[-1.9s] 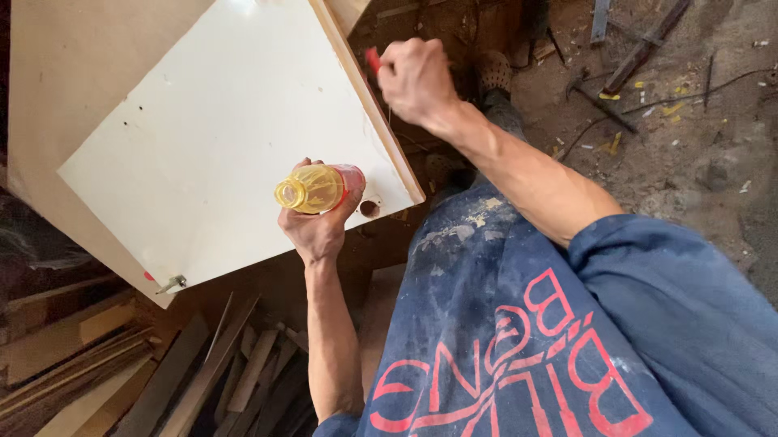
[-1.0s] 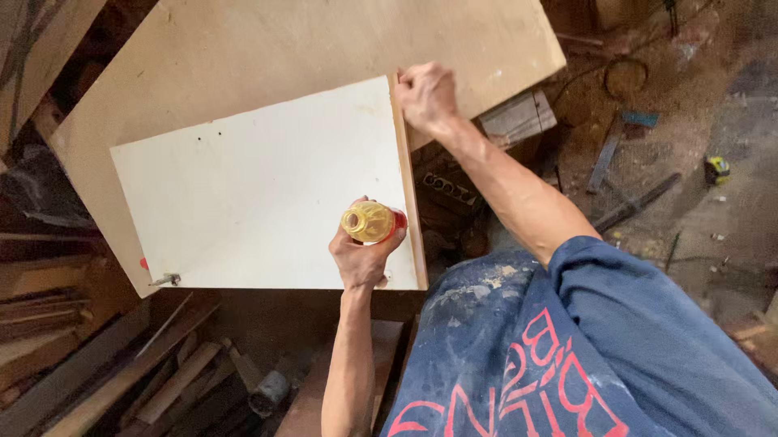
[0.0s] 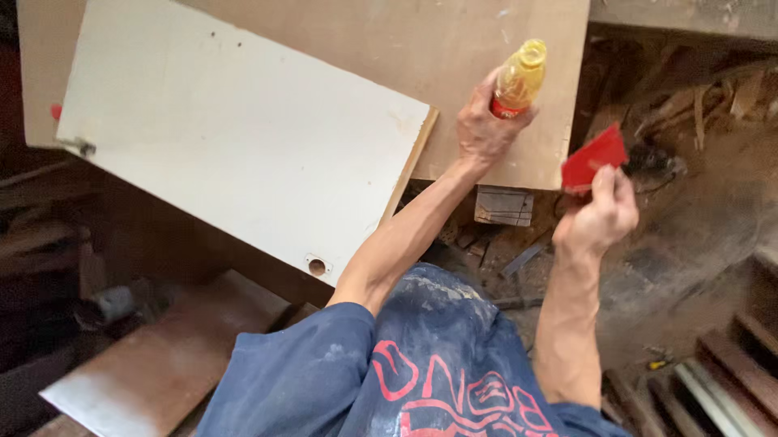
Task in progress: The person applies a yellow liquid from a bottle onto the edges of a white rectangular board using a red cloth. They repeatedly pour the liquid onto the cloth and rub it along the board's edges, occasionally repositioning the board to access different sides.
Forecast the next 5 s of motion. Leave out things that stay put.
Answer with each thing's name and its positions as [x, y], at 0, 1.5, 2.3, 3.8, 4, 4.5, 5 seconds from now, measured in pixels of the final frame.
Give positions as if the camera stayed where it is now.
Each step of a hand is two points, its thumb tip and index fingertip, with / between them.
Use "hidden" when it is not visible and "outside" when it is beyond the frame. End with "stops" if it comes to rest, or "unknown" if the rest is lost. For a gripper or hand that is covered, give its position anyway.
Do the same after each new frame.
white rectangular board with hinge: [237, 136] [316, 149] [135, 156] outside outside outside outside
plastic bottle of yellow liquid with red label: [518, 83] outside stops
flat red spreader piece: [593, 159] [485, 114] [296, 221] [227, 41] [234, 48] [205, 70] [198, 63]
left hand: [535, 108]/[499, 70] [330, 220]/[328, 217] [52, 187]/[50, 193] outside outside outside outside
right hand: [606, 171]/[598, 164] [491, 99]/[499, 97] [301, 214]/[300, 224] [230, 42]/[226, 32] [234, 52]/[236, 48] [203, 74]/[210, 70] [191, 66]/[203, 67]

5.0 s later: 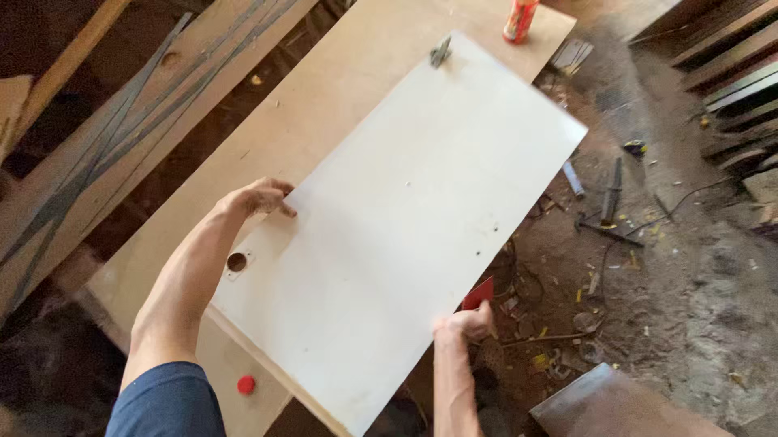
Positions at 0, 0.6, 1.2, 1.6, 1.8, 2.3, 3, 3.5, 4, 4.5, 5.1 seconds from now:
white rectangular board with hinge: [395, 225] [408, 231] [481, 222] stops
plastic bottle of yellow liquid with red label: [523, 16] [523, 16] [523, 16] [523, 16] [501, 88] [510, 212] [524, 231] [532, 239] [534, 240] [535, 236] [550, 217]
flat red spreader piece: [478, 295] [464, 307] [674, 221] [681, 174] [685, 192] [637, 164] [595, 196] [597, 204] [596, 209] [601, 206] [604, 179]
left hand: [294, 217]/[300, 198] [308, 197]/[301, 192] [412, 137]/[390, 125] [585, 115]/[531, 86] [566, 93]/[513, 78] [540, 198]/[546, 182] [546, 215]/[554, 194] [547, 226]/[553, 204] [550, 227]/[555, 203] [551, 235]/[550, 203] [597, 203]/[571, 179]
right hand: [484, 302]/[477, 295] [472, 307]/[465, 302] [694, 231]/[683, 224] [705, 178]/[688, 176] [703, 193]/[686, 193] [652, 156]/[640, 151] [607, 188]/[595, 189] [606, 197]/[594, 199] [604, 198]/[593, 200] [609, 196]/[599, 198] [612, 170]/[603, 170]

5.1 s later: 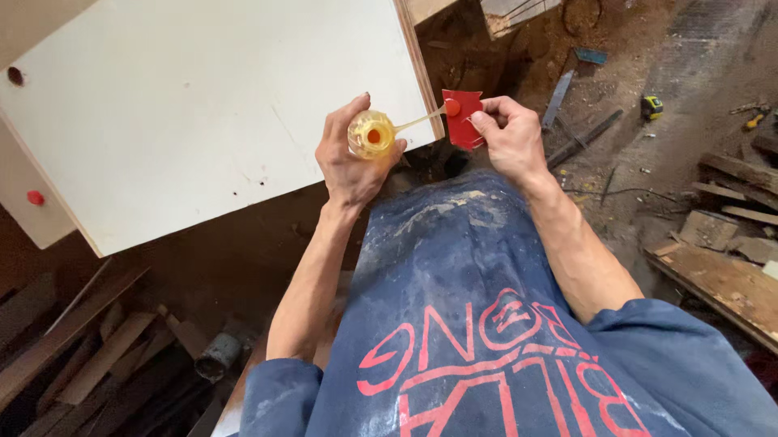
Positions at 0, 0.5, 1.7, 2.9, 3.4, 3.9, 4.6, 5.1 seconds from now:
plastic bottle of yellow liquid with red label: [370, 137] [402, 91] [405, 30] outside outside outside outside outside
flat red spreader piece: [463, 119] [463, 106] hidden [500, 85] [508, 62] [511, 35] [495, 26] [484, 21]
left hand: [403, 142]/[365, 96] [429, 107]/[397, 47] [423, 66]/outside outside outside outside outside [417, 28]/outside
right hand: [475, 112]/[472, 107] [475, 117]/[475, 107] [470, 123]/[472, 113] [495, 100]/[497, 117] [512, 83]/[507, 84] [509, 56]/[509, 64] [504, 42]/[498, 57] [493, 41]/[488, 53]

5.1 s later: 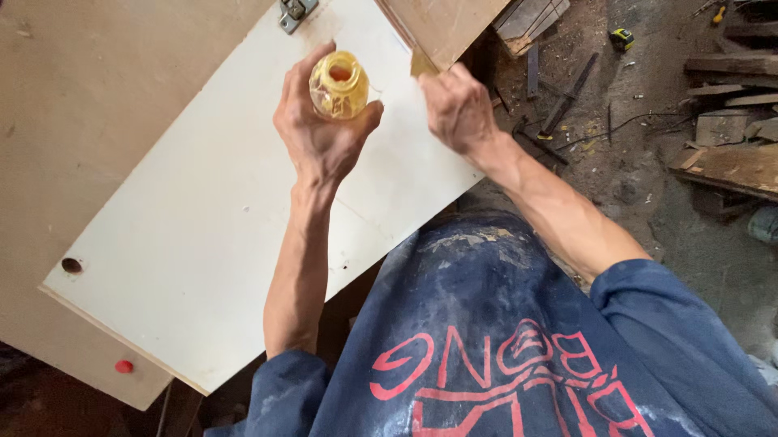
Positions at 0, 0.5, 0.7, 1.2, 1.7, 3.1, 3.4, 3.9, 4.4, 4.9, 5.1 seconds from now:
plastic bottle of yellow liquid with red label: [339, 89] [348, 92] [345, 96] [335, 101] [341, 104] hidden [332, 51] [320, 119] [330, 128] [328, 132] [323, 127]
flat red spreader piece: [422, 63] [447, 107] [450, 122] [480, 148] [458, 129] [408, 67] [403, 57] [386, 43] [361, 17] [367, 11] [377, 41]
left hand: [375, 103]/[330, 48] [385, 113]/[345, 50] [385, 114]/[345, 49] [379, 120]/[336, 57] [383, 121]/[341, 61] unknown
right hand: [438, 75]/[438, 84] [456, 121]/[456, 121] [463, 142]/[461, 139] [474, 167]/[482, 163] [470, 144]/[467, 145] [409, 78]/[416, 90] [409, 66]/[414, 86] [402, 33]/[406, 61] [374, 11]/[381, 35] outside/[390, 24] [386, 35]/[393, 49]

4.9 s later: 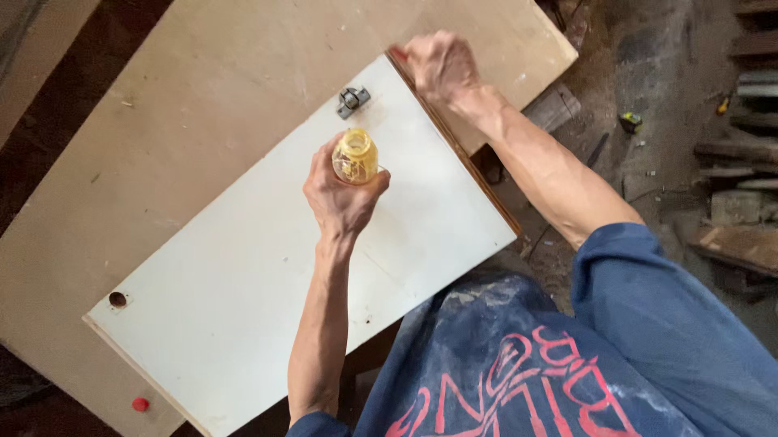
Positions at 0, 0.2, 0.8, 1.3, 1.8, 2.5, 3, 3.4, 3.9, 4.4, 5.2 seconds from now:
plastic bottle of yellow liquid with red label: [355, 159] [350, 154] [348, 152] [337, 146] [337, 149] [348, 158] [355, 164] [382, 148] [405, 121] [408, 127] [405, 130]
flat red spreader piece: [397, 56] [404, 82] [441, 122] [462, 173] [463, 195] [430, 84] [365, 22] [457, 23] [493, 96] [494, 106] [492, 108]
left hand: [381, 169]/[344, 132] [380, 165]/[343, 131] [382, 164]/[346, 126] [374, 159]/[339, 116] [377, 165]/[341, 121] [378, 165]/[342, 129] [382, 166]/[342, 137] [397, 163]/[369, 126] [410, 114]/[416, 79] [413, 119]/[422, 86] [410, 124]/[419, 91]
right hand: [399, 45]/[417, 68] [413, 78]/[418, 89] [452, 131]/[445, 129] [468, 185]/[471, 179] [471, 205]/[473, 201] [435, 85]/[433, 91] [372, 31]/[379, 50] [474, 13]/[468, 14] [510, 89]/[500, 81] [508, 96]/[499, 91] [506, 97]/[497, 92]

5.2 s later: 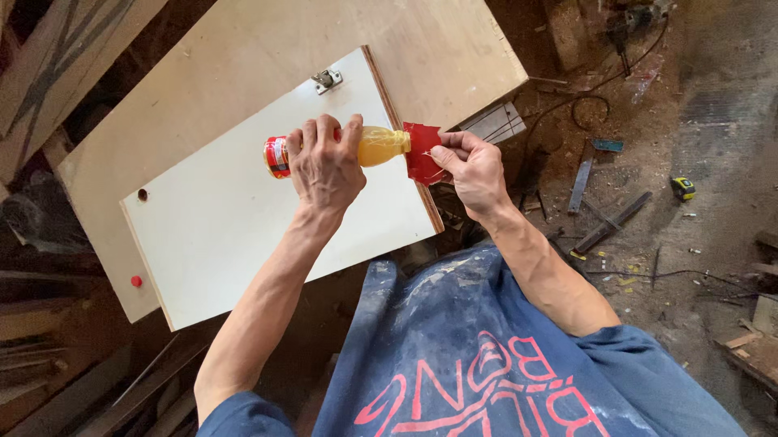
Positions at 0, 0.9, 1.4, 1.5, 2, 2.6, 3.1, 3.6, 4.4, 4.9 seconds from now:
plastic bottle of yellow liquid with red label: [337, 149] [337, 152] [369, 151] [377, 150] [347, 110] [342, 97] [334, 83] [327, 112] [321, 134] [325, 129]
flat red spreader piece: [424, 153] [424, 154] [427, 146] [425, 145] [414, 65] [409, 50] [398, 47] [404, 41] [386, 51] [389, 34]
left hand: [345, 146]/[356, 120] [343, 150]/[353, 121] [370, 165]/[360, 127] [379, 167]/[364, 129] [376, 131]/[342, 97] [364, 120]/[333, 80] [354, 114]/[327, 69] [351, 136]/[325, 95] [343, 156]/[322, 121] [345, 155]/[326, 115]
right hand: [436, 147]/[434, 140] [435, 146]/[432, 141] [441, 140]/[438, 132] [441, 140]/[435, 133] [424, 55]/[426, 50] [415, 43]/[415, 53] [409, 43]/[408, 50] [418, 42]/[416, 56] [395, 49]/[395, 68] [393, 28]/[401, 50]

